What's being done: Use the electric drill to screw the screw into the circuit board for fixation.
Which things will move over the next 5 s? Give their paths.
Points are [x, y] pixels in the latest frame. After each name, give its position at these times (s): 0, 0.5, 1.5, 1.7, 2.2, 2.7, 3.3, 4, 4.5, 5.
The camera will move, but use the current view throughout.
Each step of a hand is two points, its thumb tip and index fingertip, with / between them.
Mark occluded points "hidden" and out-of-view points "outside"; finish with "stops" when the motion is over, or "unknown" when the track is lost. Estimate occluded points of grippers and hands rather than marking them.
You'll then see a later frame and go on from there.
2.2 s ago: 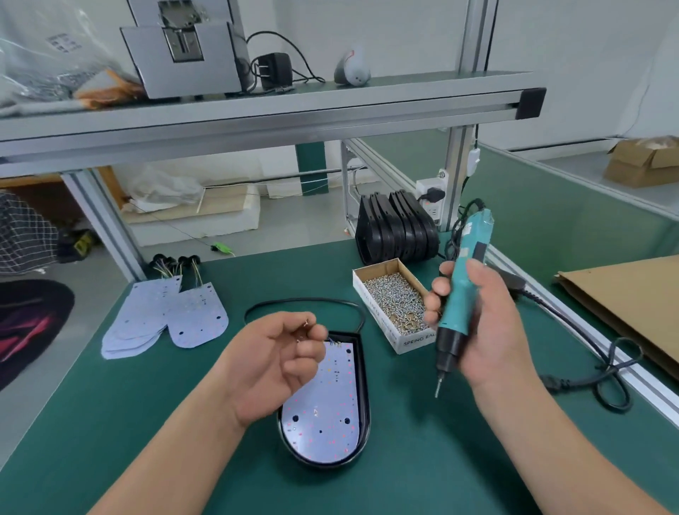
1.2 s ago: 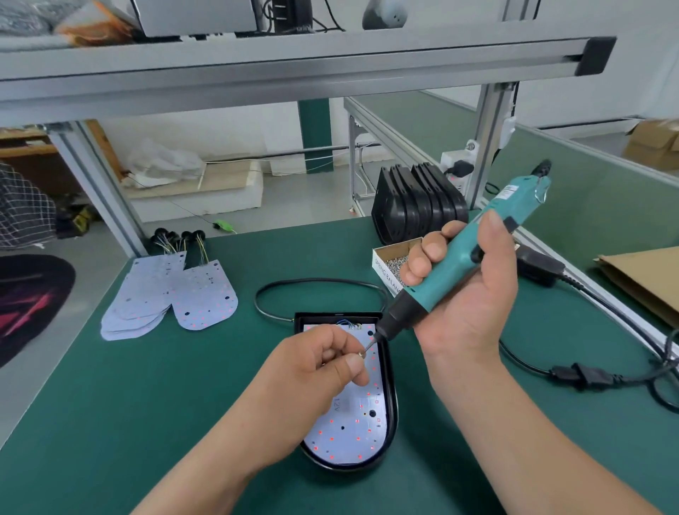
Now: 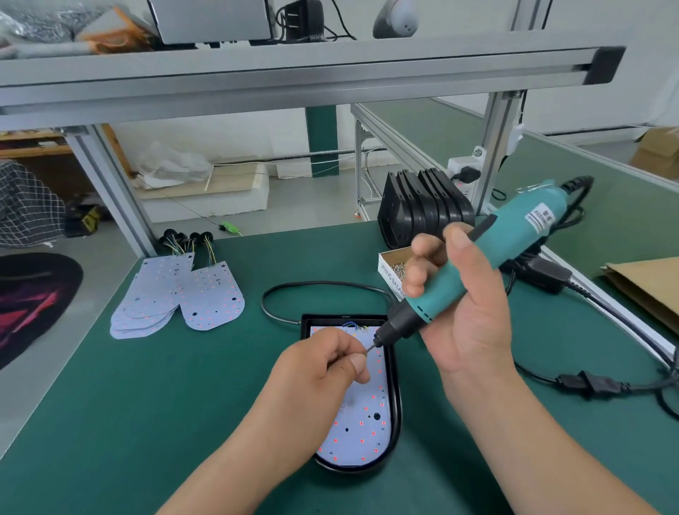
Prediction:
teal electric screwdriver: [472, 260] [465, 274] [480, 277] [485, 275] [486, 277] [484, 276] [484, 275] stops
left hand: [350, 356]/[364, 360] [362, 359]/[371, 375] [323, 350]/[351, 331] [335, 340]/[354, 338] [319, 340]/[337, 321] [339, 323]/[341, 355] [355, 362]/[359, 355] [363, 363]/[369, 347] [367, 363]/[368, 344] [359, 361]/[365, 344]
right hand: [445, 233]/[442, 236] [469, 234]/[443, 250] [486, 229]/[466, 251] [497, 226]/[473, 246] [488, 229]/[473, 249] [484, 231]/[469, 248] [485, 227]/[466, 245] [474, 232]/[456, 250] stops

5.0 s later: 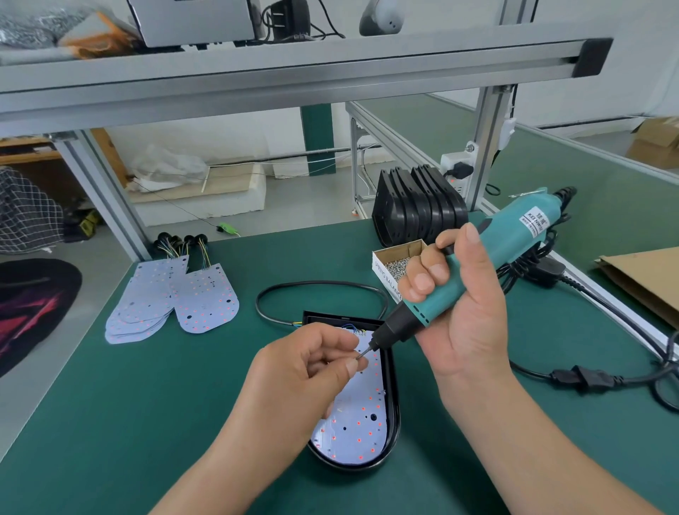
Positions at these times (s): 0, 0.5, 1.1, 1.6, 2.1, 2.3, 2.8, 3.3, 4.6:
teal electric screwdriver: [468, 270] [459, 277] [470, 273] [471, 268] [461, 267] [459, 264] [432, 259] [472, 262] [472, 266]
small silver screw: [360, 357] [354, 354] [367, 340] [379, 344] [377, 347] [377, 348] hidden hidden hidden
left hand: [350, 360]/[356, 343] [347, 357]/[355, 335] [298, 305]/[286, 312] [336, 371]/[345, 351] [336, 370]/[350, 341] [337, 369]/[351, 341] [338, 369]/[354, 342] [318, 329]/[317, 346] [320, 332]/[325, 321]
right hand: [457, 229]/[439, 248] [457, 232]/[436, 254] [471, 229]/[452, 249] [447, 234]/[447, 257] [431, 241]/[436, 262] [424, 241]/[429, 259] [377, 261]/[392, 277] [454, 230]/[439, 246] [472, 223]/[452, 241]

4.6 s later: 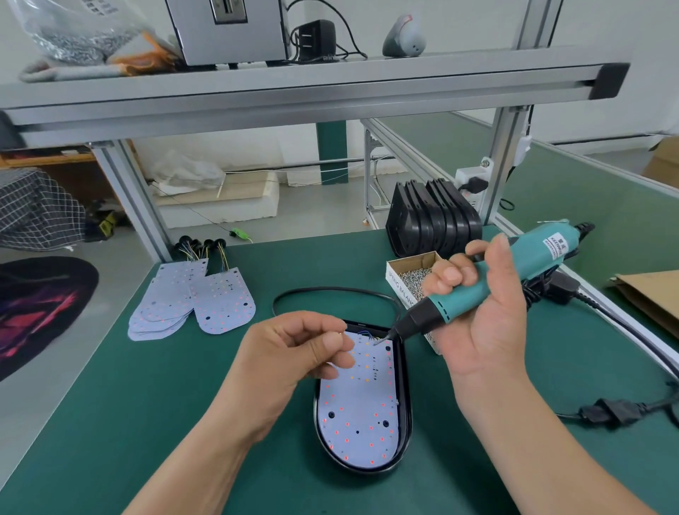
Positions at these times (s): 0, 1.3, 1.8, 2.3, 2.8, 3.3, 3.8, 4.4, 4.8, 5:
teal electric screwdriver: [488, 278] [483, 278] [467, 282] [458, 277] [422, 273] [395, 258] [404, 257] [489, 255] [513, 274] [507, 275]
small silver screw: [346, 333] [358, 345] [356, 342] [353, 338] [331, 347] [323, 349] [327, 348] hidden hidden hidden
left hand: [339, 337]/[343, 326] [350, 347]/[357, 340] [348, 349]/[355, 332] [333, 361]/[329, 340] [336, 374]/[341, 344] [335, 370]/[343, 343] [335, 368]/[344, 345] [356, 355]/[350, 316] [397, 395]/[387, 396] [390, 389]/[387, 394]
right hand: [489, 237]/[469, 254] [481, 239]/[460, 254] [476, 245]/[448, 260] [454, 241]/[435, 258] [406, 245]/[402, 262] [357, 255]/[359, 262] [363, 255]/[353, 254] [481, 219]/[462, 236] [508, 235]/[495, 250] [498, 238]/[487, 253]

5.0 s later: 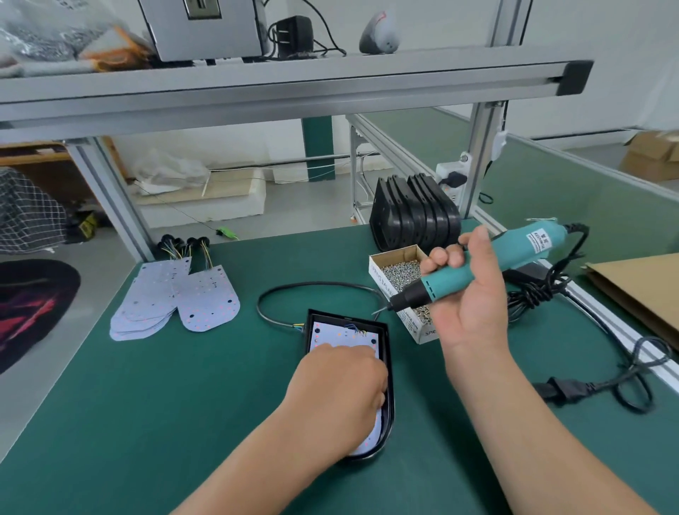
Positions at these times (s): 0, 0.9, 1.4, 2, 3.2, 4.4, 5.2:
teal electric screwdriver: [480, 264] [481, 268] [480, 267] [481, 268] [480, 269] [474, 269] [450, 272]
left hand: [372, 378]/[370, 383] [351, 350]/[350, 362] [372, 351]/[376, 353] [371, 348]/[374, 357] [372, 344]/[376, 352] [297, 311]/[296, 311] [334, 347]/[336, 335]
right hand: [471, 229]/[461, 245] [472, 230]/[464, 246] [468, 232]/[464, 248] [468, 234]/[467, 250] [467, 234]/[465, 250] [459, 234]/[458, 250] [440, 235]/[429, 250]

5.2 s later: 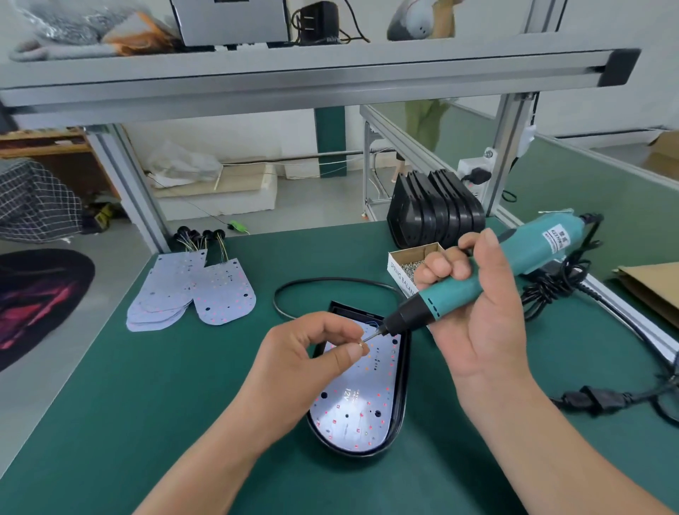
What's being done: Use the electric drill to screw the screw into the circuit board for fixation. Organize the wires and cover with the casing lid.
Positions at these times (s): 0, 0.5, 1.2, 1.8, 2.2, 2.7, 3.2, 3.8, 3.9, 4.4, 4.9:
teal electric screwdriver: [485, 272] [481, 272] [470, 276] [457, 284] [427, 298] [416, 302] [407, 312] [476, 268] [487, 267] [543, 307] [543, 303]
black casing with white circuit board and cable: [361, 381] [361, 381] [361, 381] [359, 379] [357, 379] [359, 379] [359, 380] [358, 376] [360, 375] [350, 369] [343, 352]
small silver screw: [362, 342] [362, 345] [363, 351] [359, 369] [343, 407] [341, 418] [336, 425] hidden hidden hidden hidden
left hand: [358, 346]/[359, 334] [359, 350]/[358, 335] [356, 352]/[361, 333] [335, 337]/[326, 346] [347, 365]/[341, 343] [348, 363]/[336, 338] [346, 362]/[330, 348] [343, 360]/[336, 338] [342, 353]/[339, 337] [322, 351]/[330, 350] [322, 334]/[327, 338]
right hand: [475, 232]/[463, 248] [467, 235]/[455, 250] [461, 241]/[442, 257] [441, 245]/[430, 267] [391, 276]/[400, 288] [373, 291]/[388, 307] [352, 331]/[355, 333] [470, 227]/[442, 243] [473, 226]/[463, 242] [508, 281]/[516, 284] [516, 272]/[529, 261]

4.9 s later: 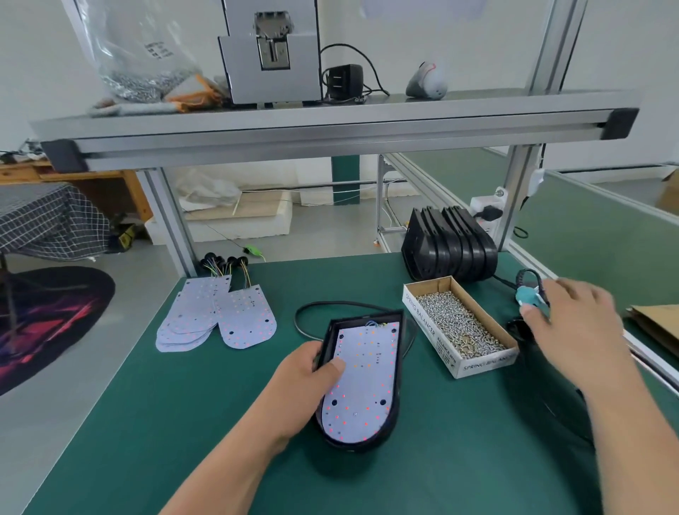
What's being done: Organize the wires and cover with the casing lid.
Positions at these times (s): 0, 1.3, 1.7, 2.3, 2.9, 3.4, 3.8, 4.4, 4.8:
teal electric screwdriver: [557, 340] [564, 355] stops
black casing with white circuit board and cable: [361, 380] [364, 410] [375, 411] [372, 419] [370, 418] [373, 418] [378, 407] [382, 384] [377, 378]
left hand: [342, 362]/[346, 365] [335, 332]/[343, 342] [369, 355]/[371, 352] [357, 376]/[356, 388] [345, 393]/[361, 395] [345, 386]/[343, 395] [357, 403]/[362, 359] [362, 418]/[351, 344] [338, 387]/[328, 331]
right hand: [529, 308]/[542, 298] [345, 465]/[323, 383] [337, 323]/[335, 336] [368, 313]/[360, 327] [373, 314]/[366, 329] [374, 313]/[369, 331] [387, 302]/[377, 316] [397, 318]/[385, 283] [361, 343]/[363, 342]

